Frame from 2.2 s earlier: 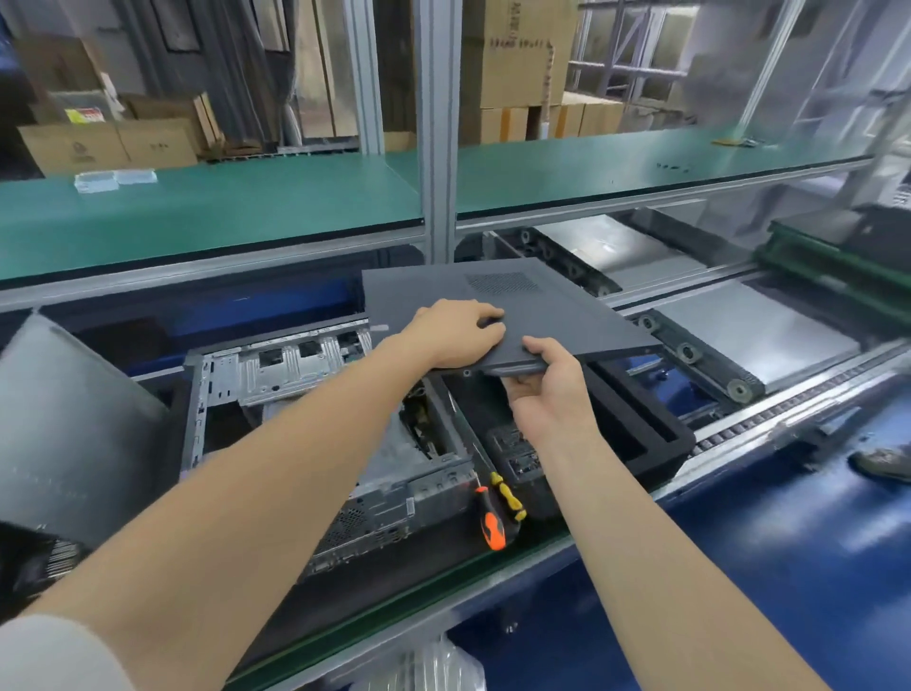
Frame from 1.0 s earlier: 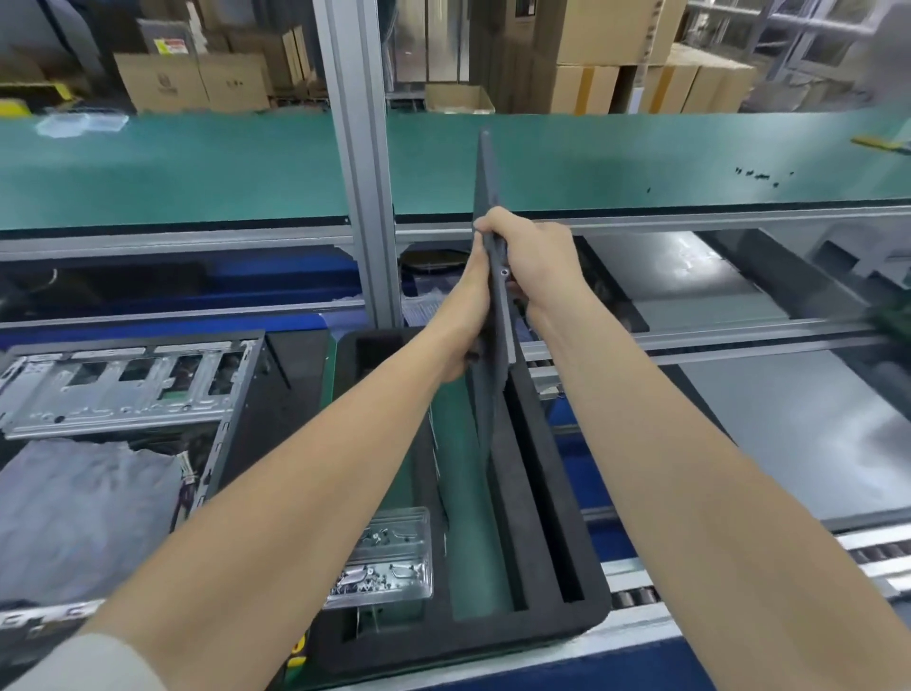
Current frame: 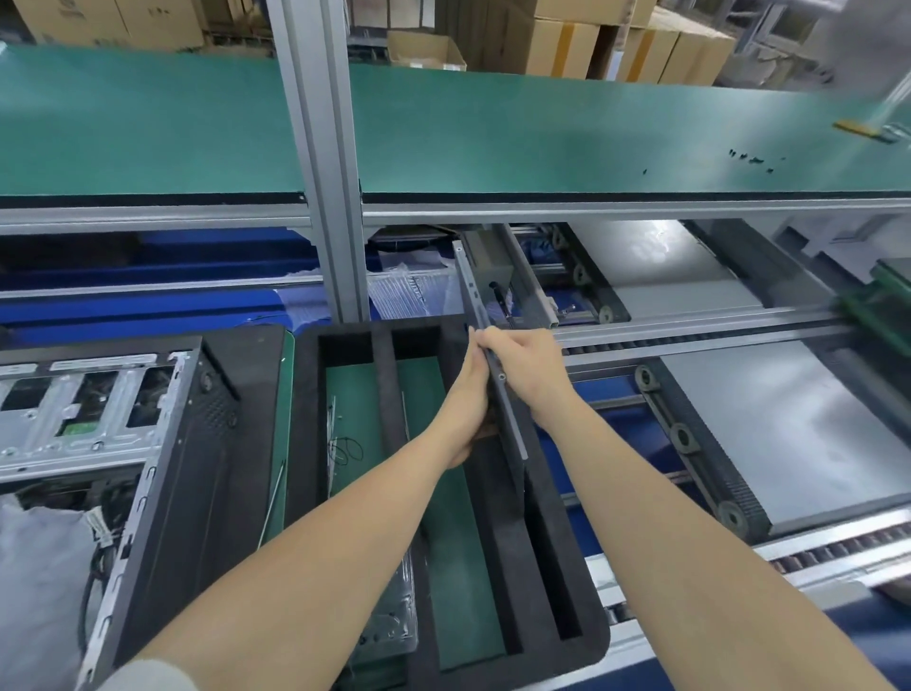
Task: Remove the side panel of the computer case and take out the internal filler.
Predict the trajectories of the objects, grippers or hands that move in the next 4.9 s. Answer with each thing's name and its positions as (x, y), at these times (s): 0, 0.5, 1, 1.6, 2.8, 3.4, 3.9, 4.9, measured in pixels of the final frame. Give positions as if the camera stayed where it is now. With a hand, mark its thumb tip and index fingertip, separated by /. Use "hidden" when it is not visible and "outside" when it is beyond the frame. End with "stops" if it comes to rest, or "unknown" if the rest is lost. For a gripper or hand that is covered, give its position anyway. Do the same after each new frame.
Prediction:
dark gray case side panel: (500, 392) (493, 390) (467, 391) stops
translucent white filler bag: (40, 596) (40, 596) (40, 596) outside outside outside hidden hidden
left hand: (486, 333)/(498, 337) (464, 352)/(472, 345) (66, 448)/(112, 433) outside outside outside unknown
right hand: (478, 333)/(484, 359) (467, 331)/(484, 289) (150, 422)/(156, 385) outside/(1, 512) outside outside unknown

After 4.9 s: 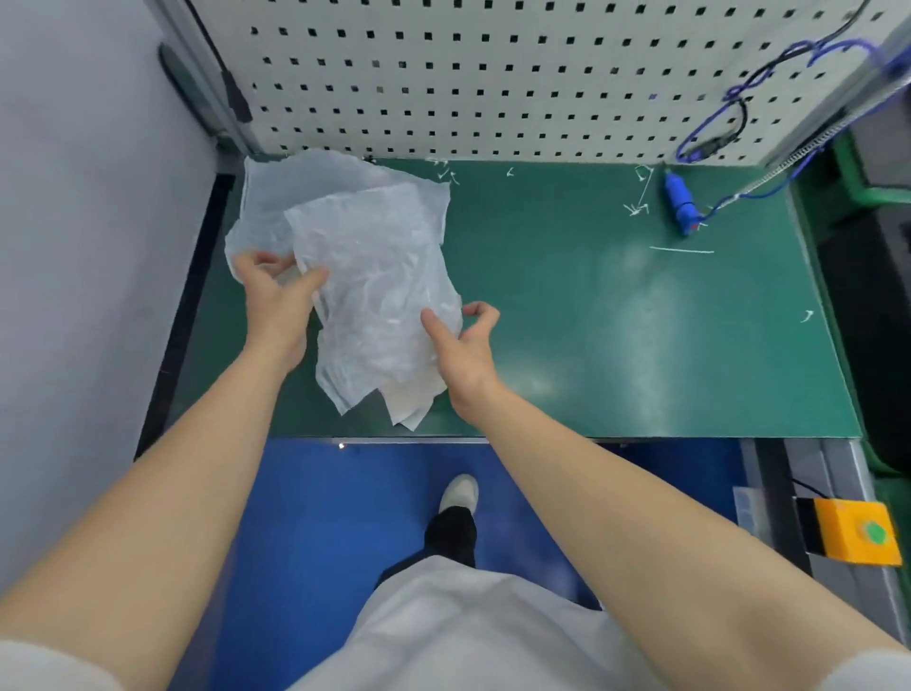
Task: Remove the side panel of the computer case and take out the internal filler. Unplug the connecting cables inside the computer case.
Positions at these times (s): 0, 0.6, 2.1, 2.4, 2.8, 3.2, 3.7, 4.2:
left hand: (330, 273)/(285, 259) (524, 315)/(531, 293) outside outside outside outside outside outside
right hand: (423, 312)/(455, 315) (554, 345)/(554, 337) outside outside outside outside outside outside

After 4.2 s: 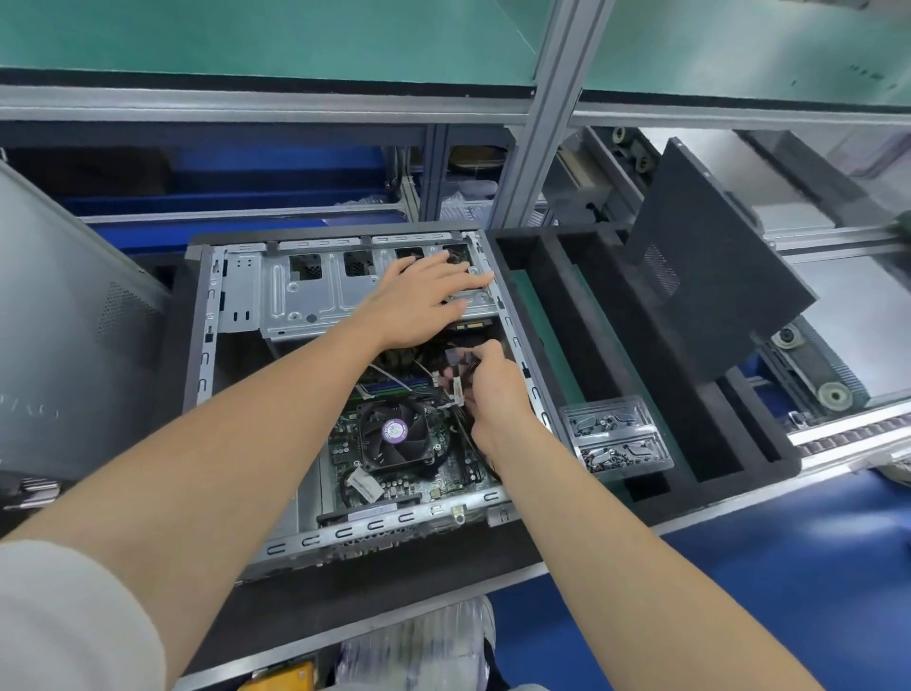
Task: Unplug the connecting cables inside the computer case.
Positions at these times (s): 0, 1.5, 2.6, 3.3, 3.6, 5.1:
black internal connecting cables: (455, 373) (471, 429) (462, 445) (441, 409) (441, 415) (445, 428)
left hand: (462, 297)/(490, 272) (461, 445)/(441, 442) (451, 450)/(444, 447) (431, 421)/(434, 396) (425, 420)/(439, 405) (441, 398)/(394, 417)
right hand: (475, 355)/(446, 360) (512, 456)/(503, 448) (518, 452)/(511, 447) (477, 384)/(468, 375) (460, 387)/(455, 372) (477, 428)/(477, 422)

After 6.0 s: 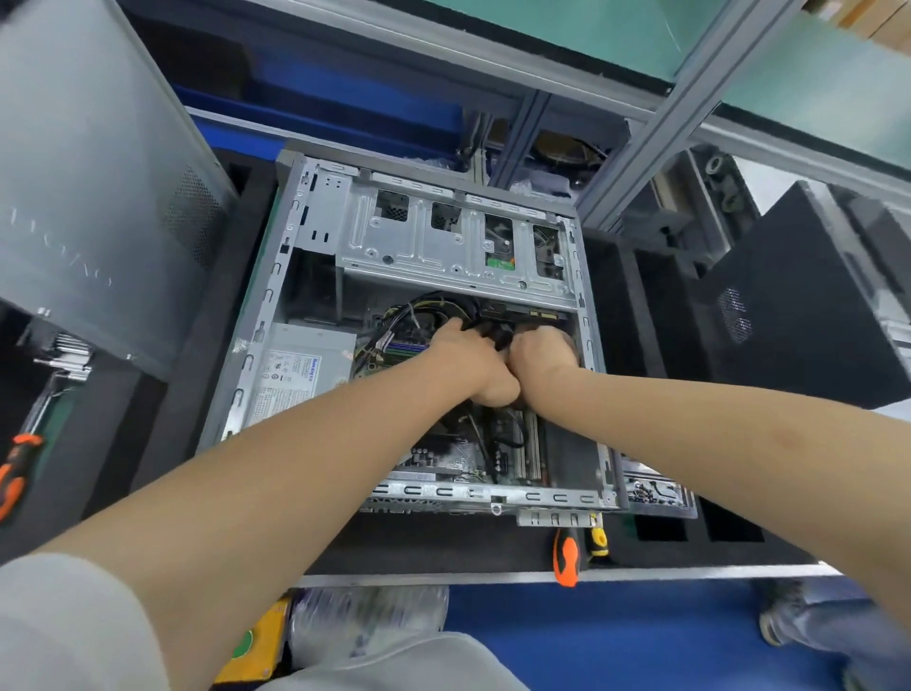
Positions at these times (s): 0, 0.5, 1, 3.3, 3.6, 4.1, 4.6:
black internal connecting cables: (501, 409) (510, 415) (507, 416) hidden hidden hidden (481, 416)

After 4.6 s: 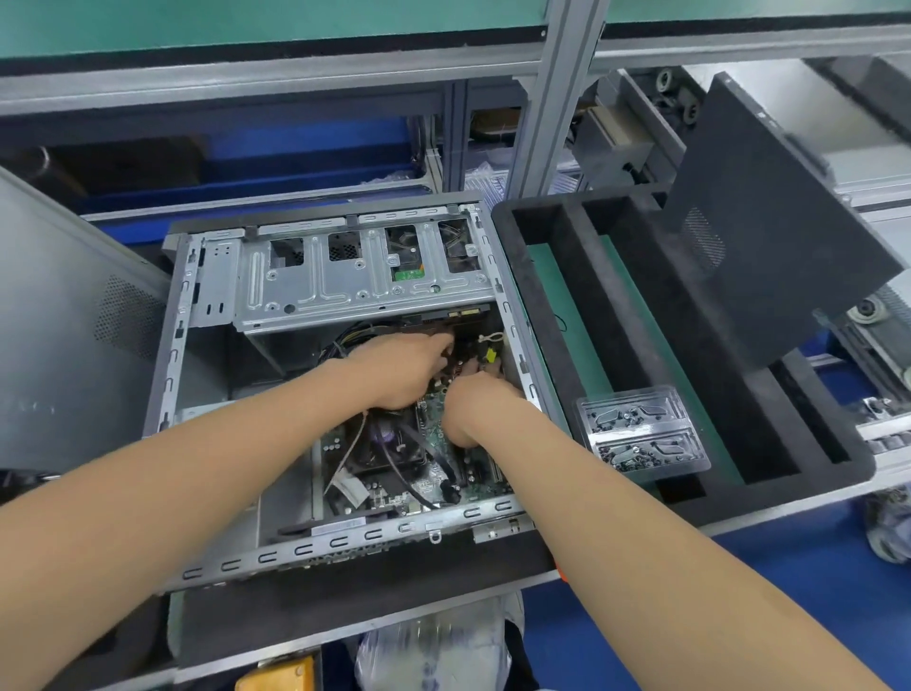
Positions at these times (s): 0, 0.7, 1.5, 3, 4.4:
black internal connecting cables: (424, 435) (400, 429) stops
left hand: (444, 355)/(445, 346) (376, 379)/(377, 373) (399, 376)/(417, 366) (383, 370)/(388, 352) (391, 370)/(392, 362)
right hand: (476, 418)/(464, 366) (443, 380)/(445, 367) (431, 345)/(432, 343) (417, 336)/(429, 359) (423, 331)/(424, 335)

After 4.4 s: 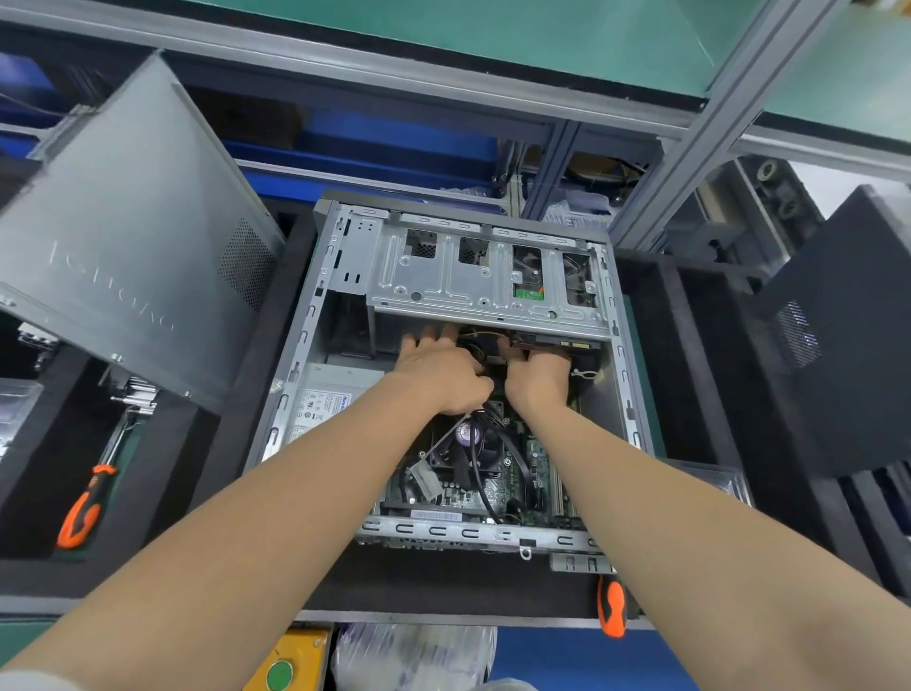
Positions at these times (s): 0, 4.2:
left hand: (484, 380)/(478, 370) (433, 391)/(445, 359)
right hand: (513, 350)/(514, 354) (486, 343)/(491, 367)

